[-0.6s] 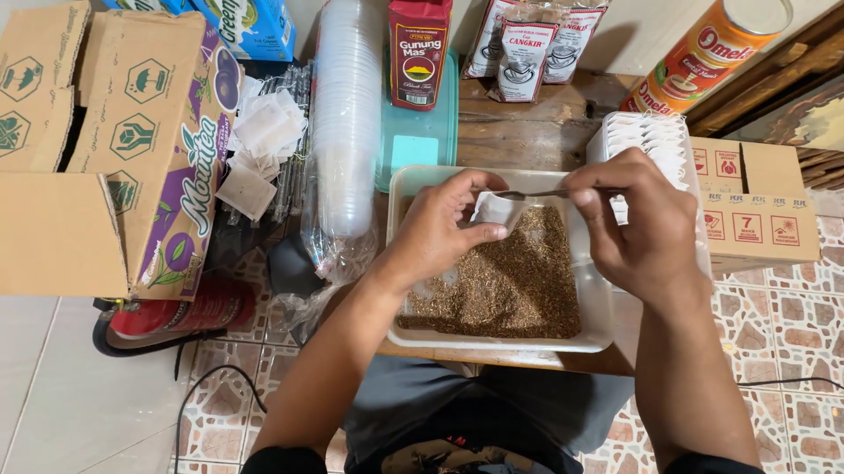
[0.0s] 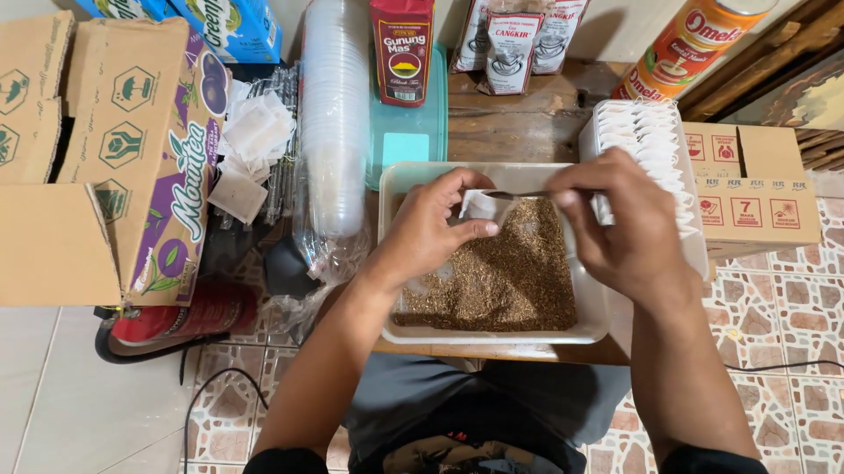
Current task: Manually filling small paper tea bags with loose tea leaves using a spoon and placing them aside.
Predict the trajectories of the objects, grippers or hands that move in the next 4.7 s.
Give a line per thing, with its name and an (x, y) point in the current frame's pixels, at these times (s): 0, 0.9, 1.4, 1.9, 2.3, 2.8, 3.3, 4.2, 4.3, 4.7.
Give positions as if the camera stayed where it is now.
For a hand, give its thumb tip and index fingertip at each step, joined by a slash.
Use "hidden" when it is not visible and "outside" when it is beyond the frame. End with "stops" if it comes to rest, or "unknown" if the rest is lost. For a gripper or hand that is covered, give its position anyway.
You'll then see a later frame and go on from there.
metal spoon: (533, 194) (495, 258) (497, 268) (558, 234) (575, 172) (544, 165) (524, 183) (603, 183) (586, 207) (492, 260)
white paper tea bag: (483, 207) (472, 201) (473, 202) (472, 203) (479, 209) (484, 205) (483, 206) (473, 194) (465, 188) (469, 202)
left hand: (499, 233)/(494, 192) (486, 220)/(482, 180) (486, 219)/(486, 181) (495, 221)/(487, 188) (498, 230)/(493, 189) (485, 228)/(490, 170) (498, 230)/(491, 196) (481, 207)/(477, 178) (495, 214)/(476, 166) (477, 224)/(478, 175)
right hand: (557, 192)/(555, 188) (506, 240)/(496, 237) (507, 248)/(497, 245) (582, 204)/(574, 194) (619, 136)/(615, 125) (572, 156)/(572, 141) (561, 175)/(559, 166) (669, 170)/(669, 166) (632, 189)/(631, 186) (507, 242)/(498, 241)

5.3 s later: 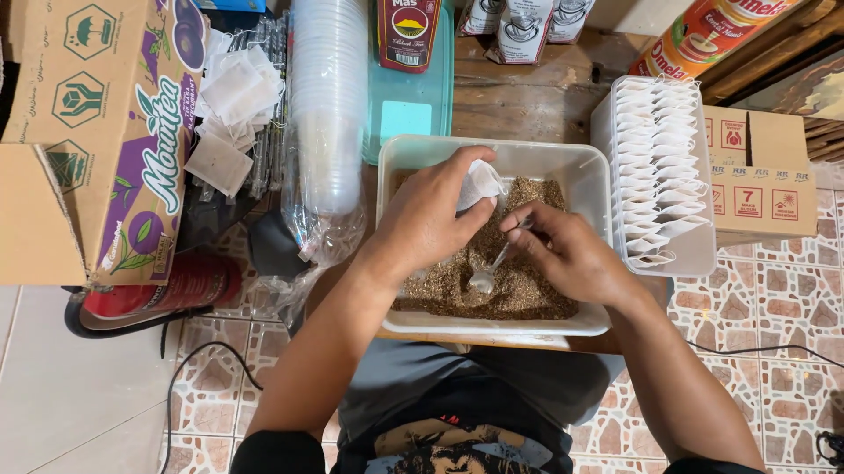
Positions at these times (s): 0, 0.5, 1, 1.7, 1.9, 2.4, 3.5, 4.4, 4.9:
metal spoon: (500, 258) (566, 217) (584, 152) (566, 176) (568, 179) (643, 211) (555, 262) stops
white paper tea bag: (480, 184) (485, 186) (488, 197) (491, 189) (495, 193) (500, 198) (542, 206) (538, 215) (712, 229)
left hand: (484, 203)/(492, 153) (494, 208)/(499, 159) (505, 222)/(506, 161) (504, 219)/(501, 183) (508, 222)/(509, 188) (511, 222)/(514, 180) (549, 226)/(539, 190) (527, 232)/(508, 228) (657, 212)/(657, 182)
right hand: (515, 235)/(502, 234) (602, 182)/(596, 173) (622, 127)/(616, 117) (631, 171)/(629, 167) (614, 174)/(611, 170) (707, 208)/(711, 206) (597, 249)/(623, 212) (532, 236)/(534, 210) (707, 245)/(704, 216)

